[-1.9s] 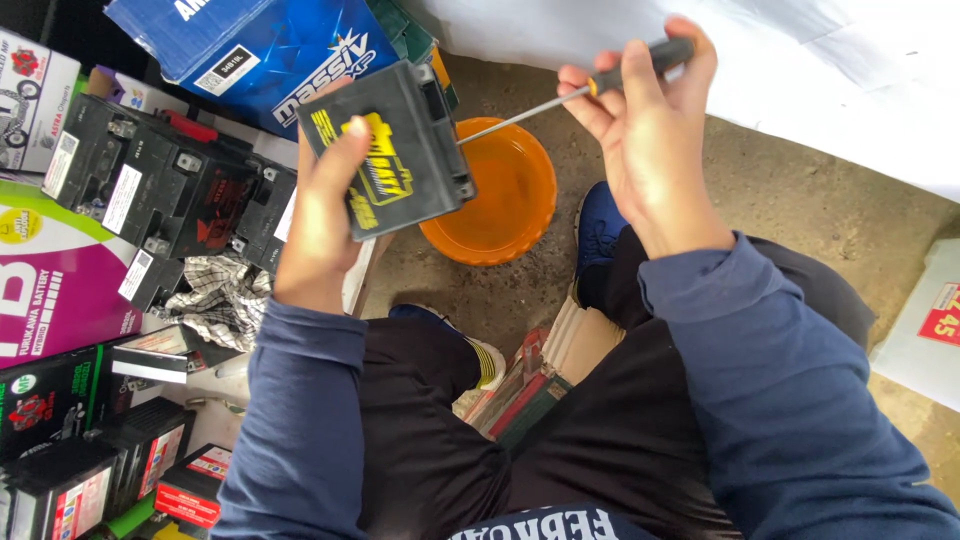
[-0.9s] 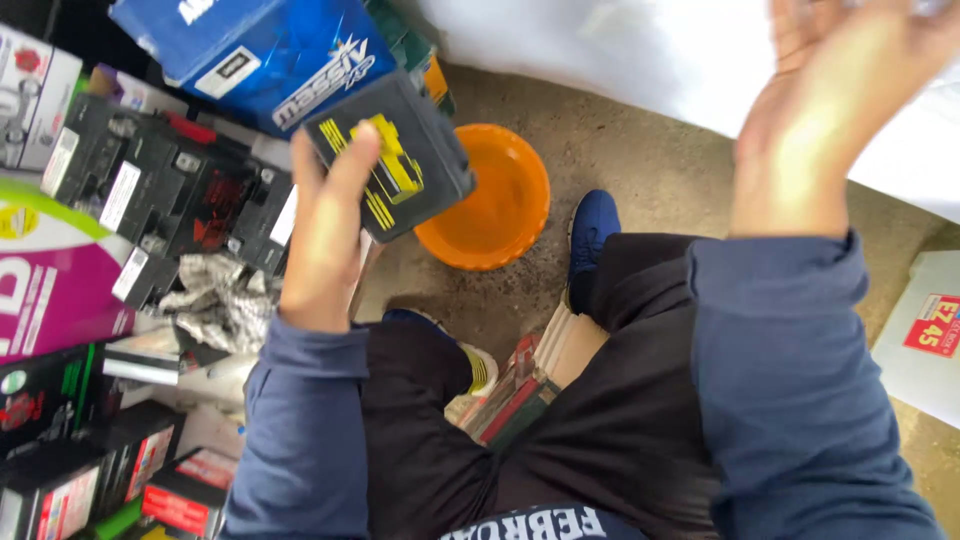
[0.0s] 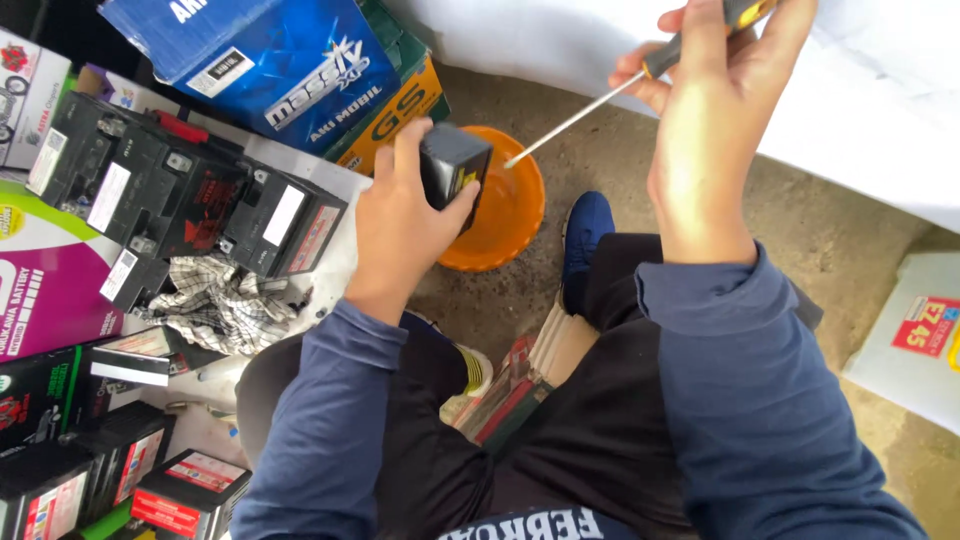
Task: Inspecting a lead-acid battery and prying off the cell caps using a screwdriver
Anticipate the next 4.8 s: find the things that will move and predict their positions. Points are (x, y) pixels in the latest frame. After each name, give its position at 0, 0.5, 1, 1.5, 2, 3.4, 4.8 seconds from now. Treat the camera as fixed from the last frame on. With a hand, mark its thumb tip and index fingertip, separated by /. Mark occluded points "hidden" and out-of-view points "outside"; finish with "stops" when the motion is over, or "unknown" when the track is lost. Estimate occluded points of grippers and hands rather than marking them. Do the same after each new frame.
black battery with yellow logo: (454, 172) (443, 189) (351, 165) (344, 176) (354, 179) (364, 184) (343, 188)
long screwdriver with black and orange handle: (643, 73) (639, 67) (648, 79) (611, 106) (613, 126) (600, 130) (581, 128)
left hand: (466, 186)/(422, 121) (453, 186)/(401, 121) (290, 155)/(324, 131) (264, 180)/(297, 145) (273, 183)/(306, 151) (278, 189)/(312, 167) (295, 204)/(270, 136)
right hand: outside outside (738, 2)/outside (722, 27)/outside (718, 36)/outside (668, 78)/(751, 8) (638, 73)/(703, 35)

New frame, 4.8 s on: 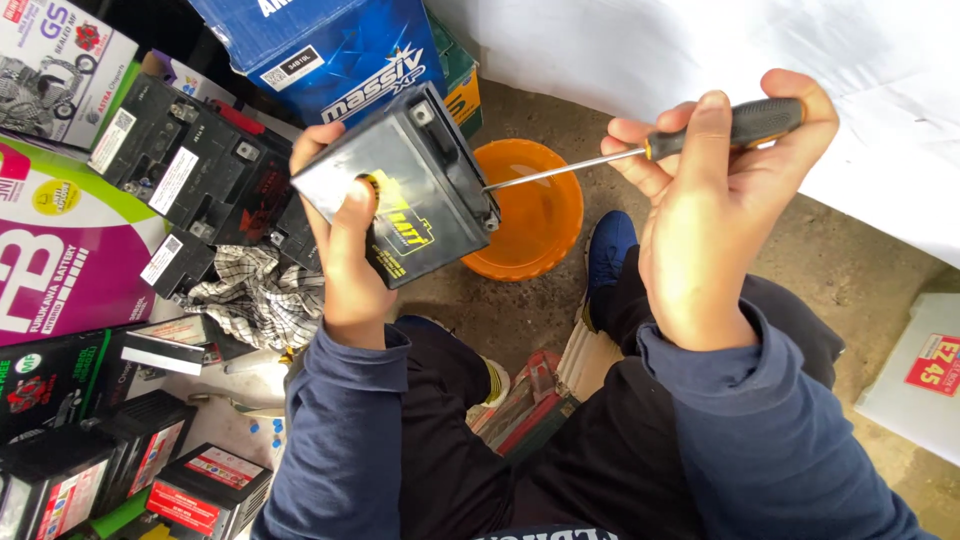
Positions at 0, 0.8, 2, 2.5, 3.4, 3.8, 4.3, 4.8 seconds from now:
black battery with yellow logo: (402, 186) (420, 187) (451, 205) (426, 183) (499, 176) (502, 183) (482, 188) (482, 211)
long screwdriver with black and orange handle: (643, 148) (662, 125) (647, 148) (687, 124) (717, 105) (680, 68) (535, 169) (527, 191)
left hand: (358, 196)/(337, 129) (373, 186)/(360, 133) (387, 188)/(427, 185) (384, 174)/(376, 130) (508, 204)/(478, 142) (509, 207)/(485, 145) (494, 230)/(445, 105) (501, 248)/(456, 127)
right hand: (707, 102)/(773, 73) (757, 72)/(801, 42) (875, 23)/(801, 84) (867, 49)/(824, 79) (818, 29)/(812, 1) (649, 87)/(628, 30) (531, 236)/(488, 141) (515, 246)/(499, 179)

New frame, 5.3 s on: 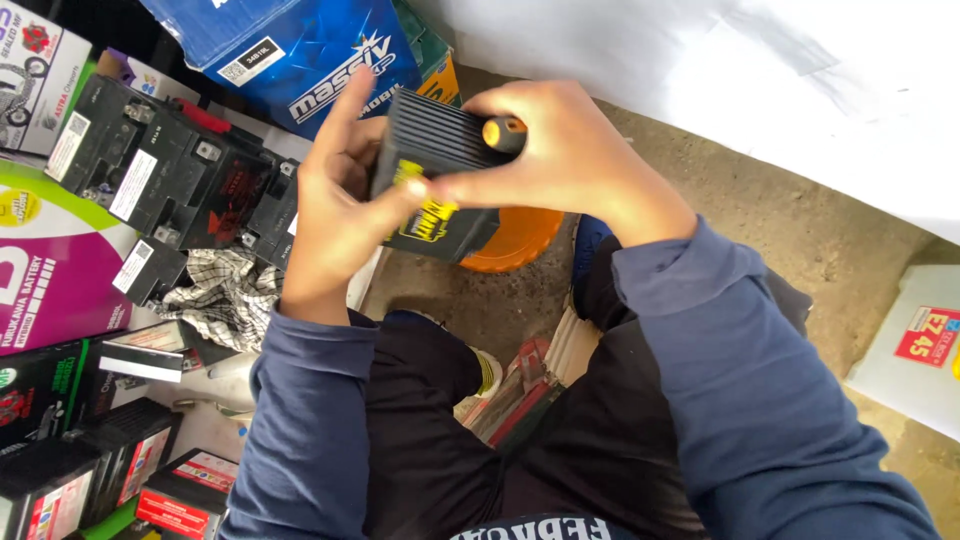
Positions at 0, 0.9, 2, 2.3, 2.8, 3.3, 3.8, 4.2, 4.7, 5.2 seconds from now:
black battery with yellow logo: (438, 177) (403, 226) (437, 217) (434, 214) (429, 194) (440, 192) (443, 192) (451, 194) (452, 183) (446, 187)
long screwdriver with black and orange handle: (507, 135) (721, 160) (638, 307) (622, 320) (547, 280) (554, 230) (550, 221) (530, 212) (598, 179) (628, 137)
left hand: (429, 199)/(369, 78) (329, 174)/(382, 117) (343, 174)/(403, 121) (338, 174)/(399, 119) (327, 170)/(373, 121) (350, 167)/(414, 132) (355, 161)/(419, 138) (358, 169)/(419, 139) (362, 159)/(425, 130) (354, 171)/(404, 138)
right hand: (452, 195)/(466, 137) (941, 165)/(912, 190) (930, 441)/(873, 451) (879, 453)/(870, 474) (839, 342)/(748, 366) (816, 187)/(753, 263) (788, 184)/(756, 250) (762, 76)/(700, 192) (907, 17)/(803, 142) outside/(809, 44)

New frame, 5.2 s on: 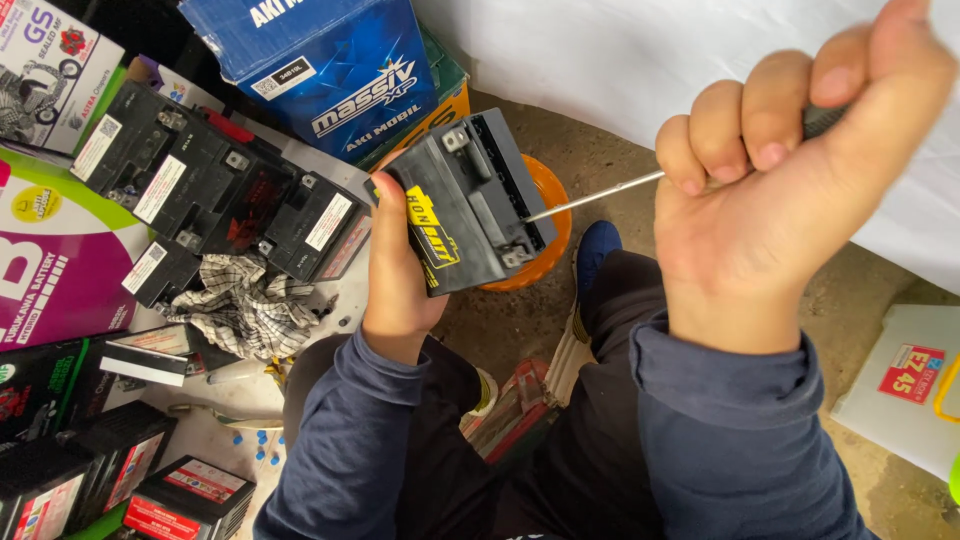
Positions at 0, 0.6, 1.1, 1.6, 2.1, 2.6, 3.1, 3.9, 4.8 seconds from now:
black battery with yellow logo: (465, 204) (465, 212) (454, 275) (523, 300) (517, 294) (522, 293) (515, 297) (501, 184) (493, 182)
long screwdriver with black and orange handle: (660, 174) (637, 157) (585, 235) (550, 365) (557, 355) (552, 348) (687, 167) (679, 72) (685, 88)
left hand: (380, 183)/(426, 154) (381, 188)/(446, 168) (369, 248)/(436, 241) (471, 250)/(514, 268) (467, 244)/(520, 251) (469, 246)/(518, 256) (458, 258)/(503, 260) (527, 210)/(497, 148) (517, 191)/(475, 144)
right hand: (924, 37)/(828, 106) outside/(802, 69) (793, 60)/(736, 153) (681, 304)/(670, 348) (694, 270)/(675, 327) (680, 265)/(672, 319) (932, 61)/(861, 115) (643, 41)/(645, 69) (665, 56)/(638, 92)

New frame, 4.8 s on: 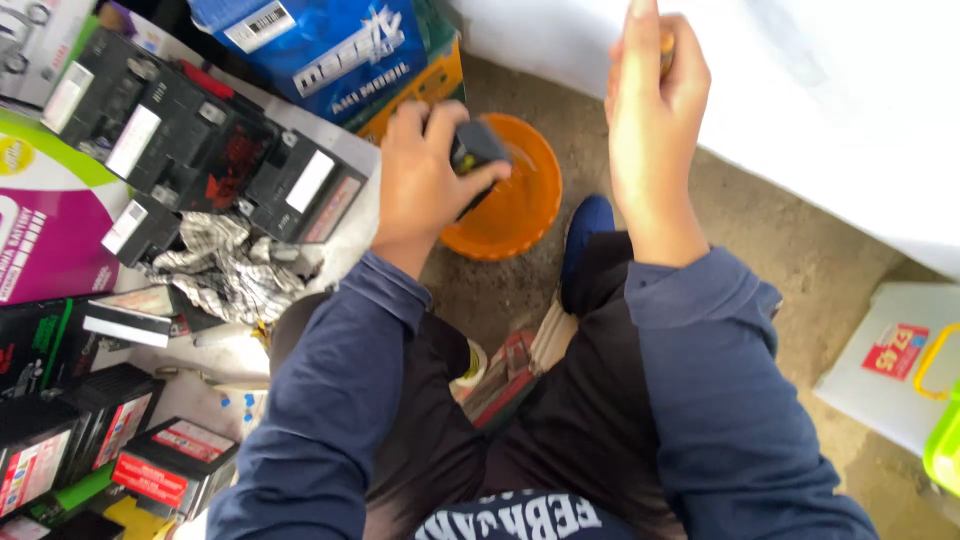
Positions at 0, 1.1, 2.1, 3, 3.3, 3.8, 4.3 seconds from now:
black battery with yellow logo: (477, 156) (430, 186) (433, 198) (477, 278) (490, 275) stops
long screwdriver with black and orange handle: (666, 56) (592, 224) (508, 255) (498, 340) (482, 341) (505, 344) (524, 338)
left hand: (502, 166)/(459, 115) (317, 149)/(389, 109) (323, 158)/(385, 124) (385, 243)/(452, 222) (409, 241)/(487, 233) stops
right hand: (645, 21)/(620, 60) (860, 198)/(811, 257) (732, 268)/(719, 370) (654, 300)/(639, 386) (551, 307)/(562, 352) (593, 332)/(622, 376) (616, 287)/(630, 351)

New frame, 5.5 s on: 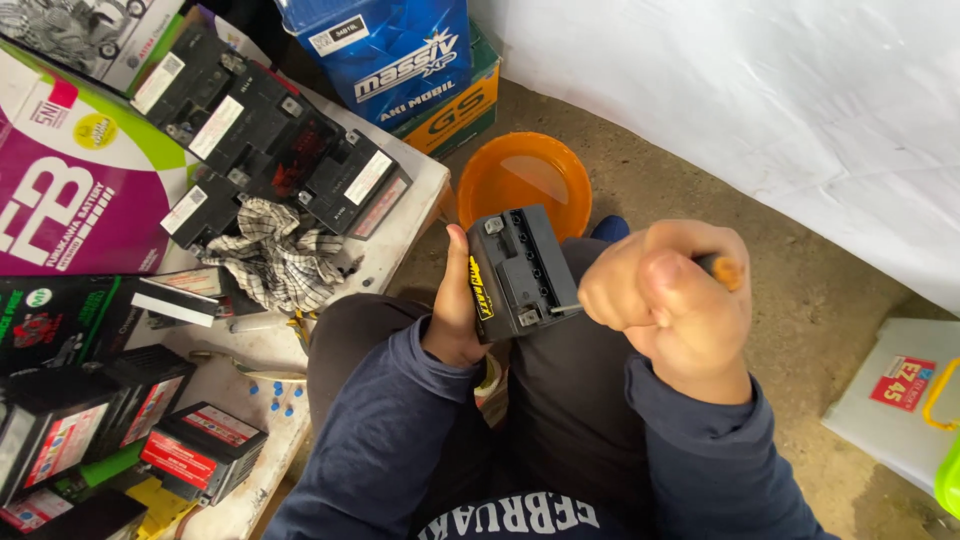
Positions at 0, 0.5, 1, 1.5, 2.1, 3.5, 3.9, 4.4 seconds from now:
long screwdriver with black and orange handle: (581, 306) (607, 306) (647, 278) (675, 259) (874, 198) (580, 289) (577, 302) (580, 292)
left hand: (448, 231)/(513, 234) (454, 228)/(520, 234) (459, 225)/(519, 227) (466, 221)/(516, 226) (442, 221)/(502, 218) (454, 227)/(514, 234) stops
right hand: (650, 265)/(666, 314) (736, 266)/(737, 324) (812, 178)/(776, 259) (866, 150)/(810, 234) outside/(942, 231) (710, 237)/(698, 296) (679, 297)/(686, 334) (684, 259)/(696, 307)

